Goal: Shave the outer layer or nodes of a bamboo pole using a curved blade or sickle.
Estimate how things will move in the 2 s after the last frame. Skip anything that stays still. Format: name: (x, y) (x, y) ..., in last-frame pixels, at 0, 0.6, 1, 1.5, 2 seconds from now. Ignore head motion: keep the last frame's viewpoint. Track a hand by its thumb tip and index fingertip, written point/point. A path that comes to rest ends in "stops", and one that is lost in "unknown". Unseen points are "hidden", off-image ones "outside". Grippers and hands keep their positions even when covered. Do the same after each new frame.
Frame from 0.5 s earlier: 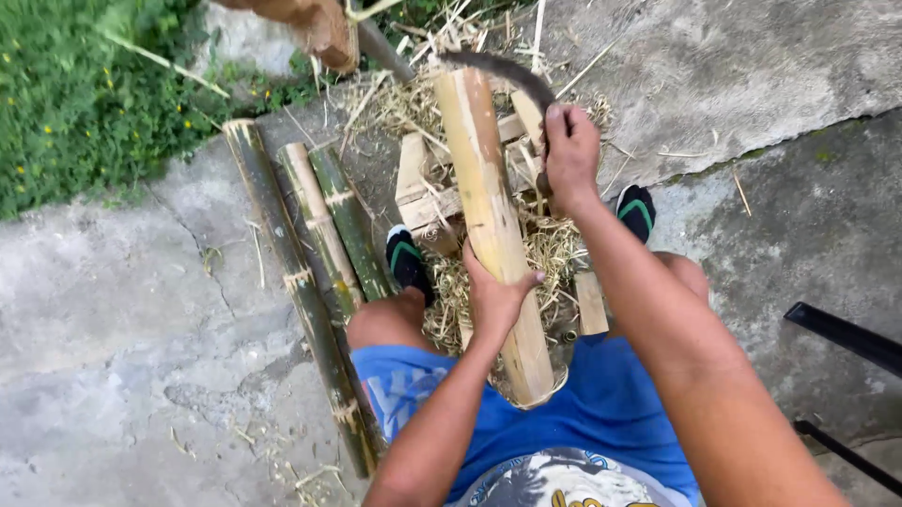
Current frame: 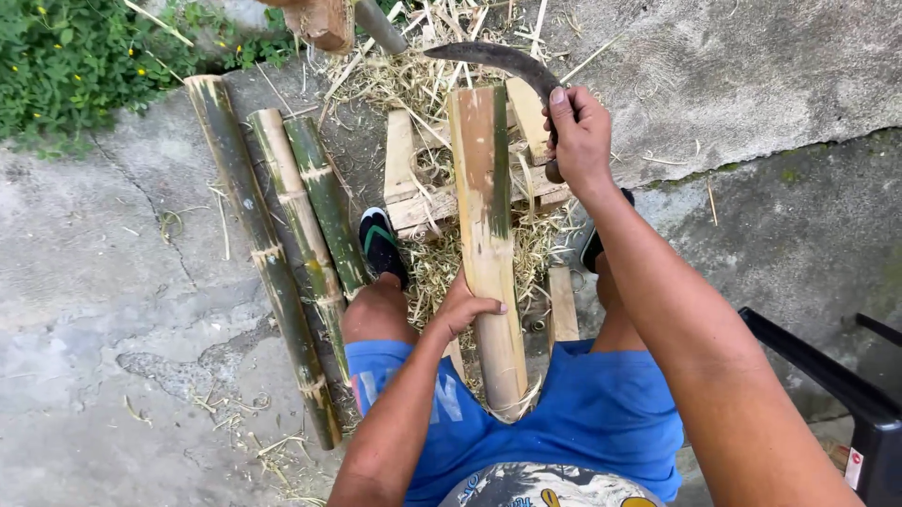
curved sickle: (524, 65) (487, 102) (478, 97) (488, 253) (496, 257)
left hand: (502, 306)/(486, 254) (440, 112)/(443, 111) (429, 100)/(427, 114) (440, 252)/(436, 259) (448, 261)/(445, 266)
right hand: (557, 90)/(552, 114) (510, 110)/(526, 121) (498, 100)/(520, 116) (508, 261)/(524, 264) (520, 261)/(530, 260)

